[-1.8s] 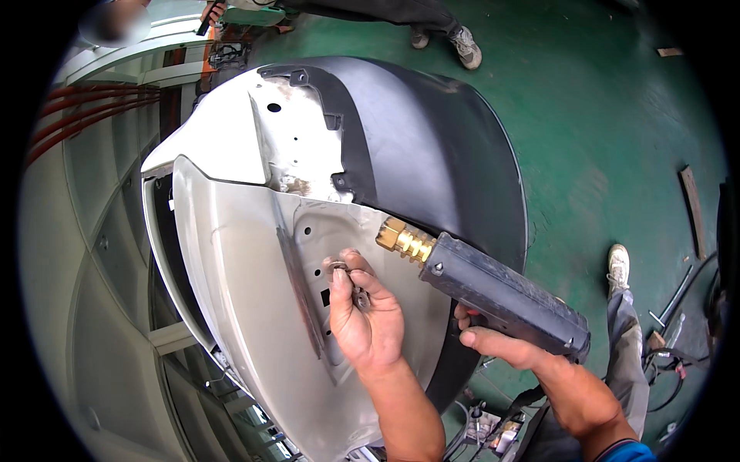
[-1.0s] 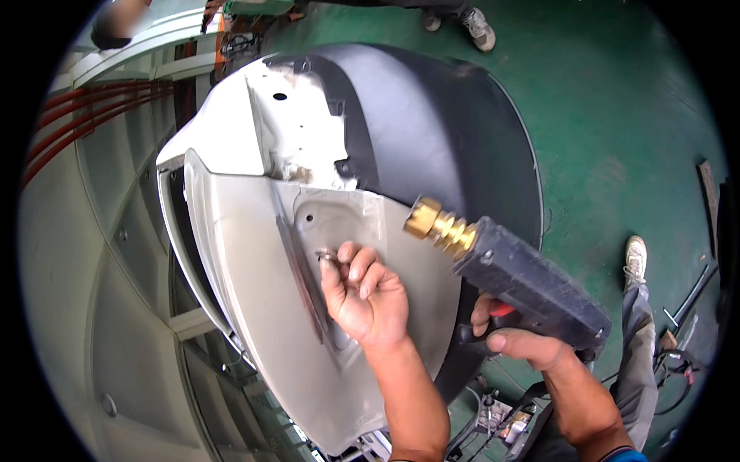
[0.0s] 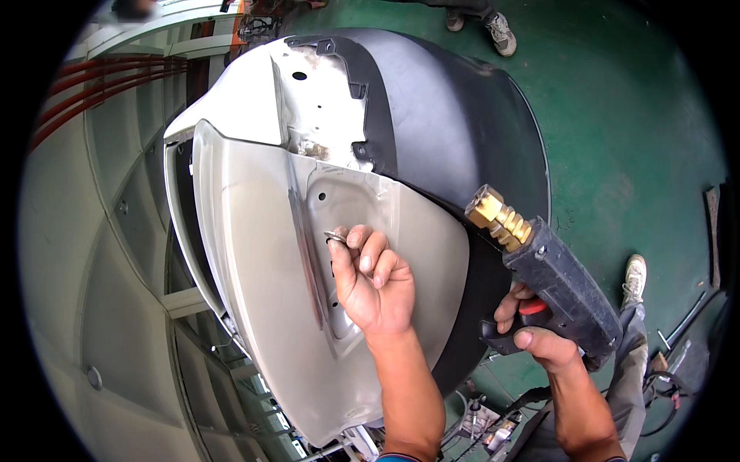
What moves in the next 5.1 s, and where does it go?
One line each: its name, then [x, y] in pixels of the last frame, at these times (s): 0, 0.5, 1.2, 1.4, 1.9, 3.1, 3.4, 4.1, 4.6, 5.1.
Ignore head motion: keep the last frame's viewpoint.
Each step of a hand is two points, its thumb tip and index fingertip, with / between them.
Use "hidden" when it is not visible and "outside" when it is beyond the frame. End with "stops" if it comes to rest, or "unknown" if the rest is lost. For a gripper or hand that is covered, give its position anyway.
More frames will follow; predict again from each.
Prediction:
black stud welding gun with brass tip: [557, 277] [545, 285] [527, 279] [506, 284] [462, 275] [444, 267] stops
small metal washer: [335, 237] [335, 234] [312, 211] [308, 213] [311, 208] [310, 221] stops
left hand: [330, 247]/[335, 236] [323, 245]/[327, 238] [307, 225]/[309, 215] [305, 224]/[307, 213] [306, 215]/[314, 202] [314, 228]/[334, 214] [315, 231]/[334, 213] [313, 230]/[324, 214] [313, 222]/[316, 208] [314, 212]/[323, 211]
right hand: [522, 340]/[510, 285] [513, 338]/[505, 292] [495, 326]/[492, 282] [476, 330]/[473, 286] [436, 327]/[431, 285] [422, 320]/[417, 287] [421, 316]/[417, 280] stops

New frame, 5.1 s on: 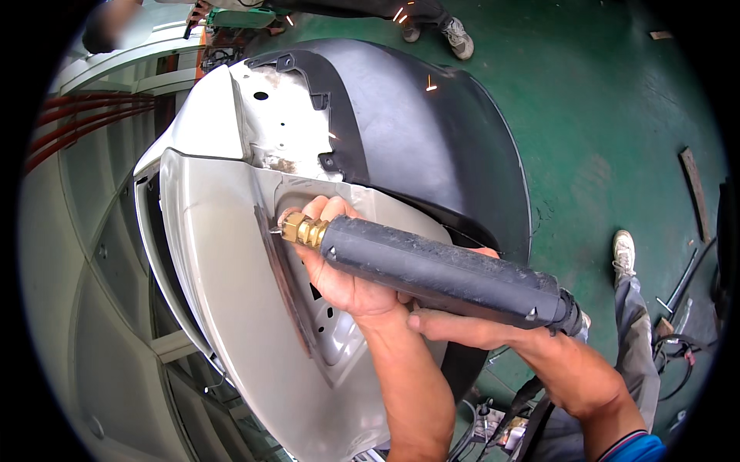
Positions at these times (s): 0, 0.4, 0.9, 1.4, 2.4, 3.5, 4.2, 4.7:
black stud welding gun with brass tip: [428, 269] [497, 291] [524, 279] [503, 289] [434, 283] [531, 280] [548, 288] [496, 298]
small metal washer: hidden hidden [340, 250] [306, 253] [283, 248] stops
small metal washer: hidden hidden hidden hidden hidden hidden [344, 284] [299, 263]
left hand: [286, 232]/[294, 229] [353, 262]/[365, 226] [328, 262]/[325, 239] [291, 258]/[310, 246] [287, 261]/[284, 241] [340, 279]/[356, 254] [335, 298]/[326, 262] [288, 270]/[300, 265]
right hand: [416, 324]/[405, 289] [475, 341]/[469, 308] [498, 336]/[487, 297] [477, 350]/[463, 309] [420, 333]/[408, 300] [500, 334]/[494, 297] [526, 341]/[515, 305] [470, 350]/[461, 315]

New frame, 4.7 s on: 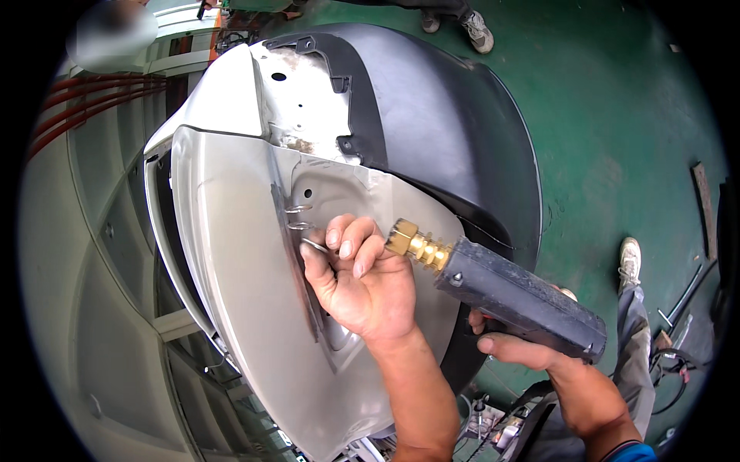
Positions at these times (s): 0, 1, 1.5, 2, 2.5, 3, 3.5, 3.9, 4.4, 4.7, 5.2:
black stud welding gun with brass tip: [509, 293] [455, 282] [449, 283] [507, 290] [551, 295] [533, 296] [477, 299] [459, 298] [454, 295] [451, 296] [452, 306]
small metal washer: hidden hidden hidden hidden [374, 276] [340, 269] [310, 250] stops
handful of metal washers: hidden hidden hidden [402, 284] [385, 300] [370, 295] hidden hidden hidden hidden hidden
left hand: [302, 252]/[315, 248] [310, 249]/[308, 236] [306, 250]/[305, 229] [369, 256]/[372, 223] [366, 283]/[353, 256] [329, 275]/[336, 266] [306, 260]/[311, 242] [305, 259]/[307, 247] [308, 257]/[307, 244] [309, 257]/[311, 245] [310, 253]/[317, 238]
right hand: [480, 344]/[473, 308] [445, 332]/[437, 299] [443, 329]/[433, 296] [486, 335]/[479, 292] [525, 343]/[517, 300] [505, 349]/[496, 310] [456, 347]/[447, 307] [448, 340]/[442, 310] [450, 330]/[440, 305] stops

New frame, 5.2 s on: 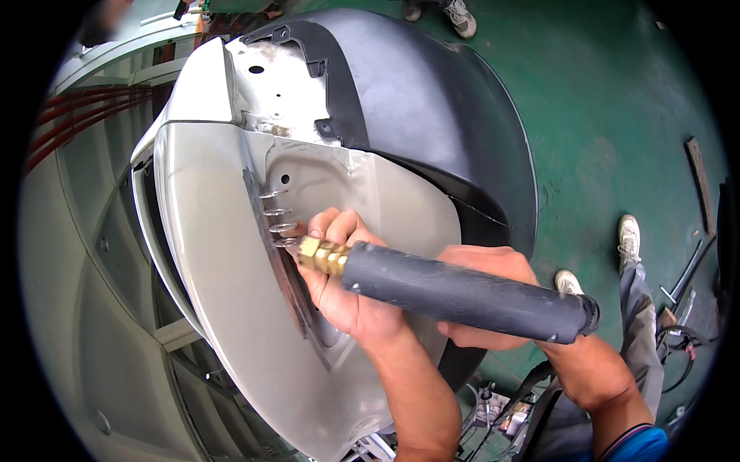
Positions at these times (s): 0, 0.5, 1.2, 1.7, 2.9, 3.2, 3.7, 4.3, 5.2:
black stud welding gun with brass tip: [449, 290] [533, 284] [488, 298] [450, 297] [444, 304] [480, 311] [503, 305] [493, 306] [451, 307]
small metal washer: hidden [367, 278] [304, 264] [291, 259] stops
handful of metal washers: hidden [373, 307] [350, 290] hidden hidden hidden [361, 311] [350, 300] hidden
left hand: [293, 242]/[298, 225] [364, 291]/[347, 254] [293, 275]/[306, 266] [294, 267]/[296, 248] [291, 255]/[315, 252] [324, 268]/[337, 234] [321, 287]/[322, 251] [304, 281]/[311, 261] [298, 271]/[296, 255]
right hand: [448, 317]/[438, 291] [514, 331]/[511, 291] [480, 337]/[474, 306] [450, 333]/[439, 305] [443, 327]/[439, 310] [470, 342]/[464, 308] [493, 343]/[495, 315] [485, 346]/[482, 318] [453, 334]/[441, 312]

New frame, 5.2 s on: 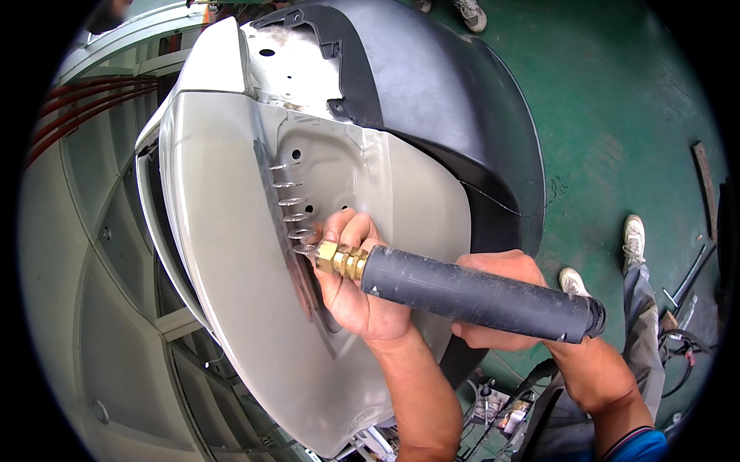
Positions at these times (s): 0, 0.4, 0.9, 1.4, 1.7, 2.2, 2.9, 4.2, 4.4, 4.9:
black stud welding gun with brass tip: [462, 292] [458, 291] [455, 293] [492, 291] [505, 320] [619, 283] [571, 288] [466, 286] stops
small metal washer: [304, 249] [303, 249] [297, 249] [487, 222] [487, 222] [487, 222] [377, 246] [306, 249] stops
left hand: [306, 252]/[304, 235] [307, 250]/[306, 238] [305, 245]/[309, 241] [303, 259]/[311, 252] [331, 275]/[336, 262] [492, 238]/[476, 221] [373, 253]/[379, 239] [312, 266]/[306, 240] [307, 264]/[308, 244] [302, 255]/[330, 255]
right hand: [463, 321]/[452, 297] [461, 321]/[451, 297] [461, 320]/[458, 302] [483, 324]/[477, 297] [500, 345]/[496, 320] [591, 324]/[587, 288] [549, 338]/[541, 297] [467, 319]/[452, 294] [465, 319]/[450, 294] [462, 322]/[460, 303]

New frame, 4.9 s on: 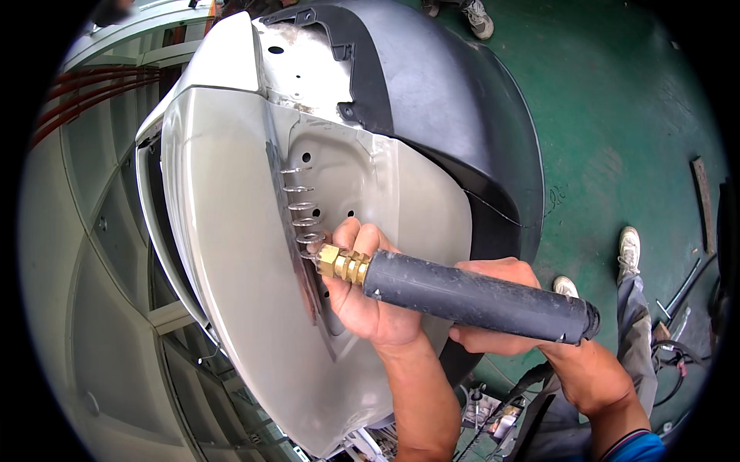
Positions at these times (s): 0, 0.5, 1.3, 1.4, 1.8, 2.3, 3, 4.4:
black stud welding gun with brass tip: [462, 296] [457, 302] [583, 296] [584, 292] [552, 303] [493, 305] [462, 304] [477, 311]
small metal washer: hidden hidden hidden hidden [358, 282] [317, 251] [315, 257] [310, 262]
handful of metal washers: hidden hidden [504, 345] [491, 332] [383, 299] hidden hidden hidden
left hand: [306, 256]/[334, 257] [311, 259]/[334, 255] [499, 337]/[511, 317] [487, 334]/[495, 305] [352, 297]/[354, 278] [317, 267]/[323, 252] [316, 271]/[321, 254] [315, 274]/[319, 252]
right hand: [461, 327]/[461, 308] [463, 329]/[455, 312] [553, 340]/[549, 307] [556, 337]/[553, 303] [527, 351]/[522, 309] [485, 340]/[478, 308] [464, 332]/[451, 308] [474, 341]/[466, 309]

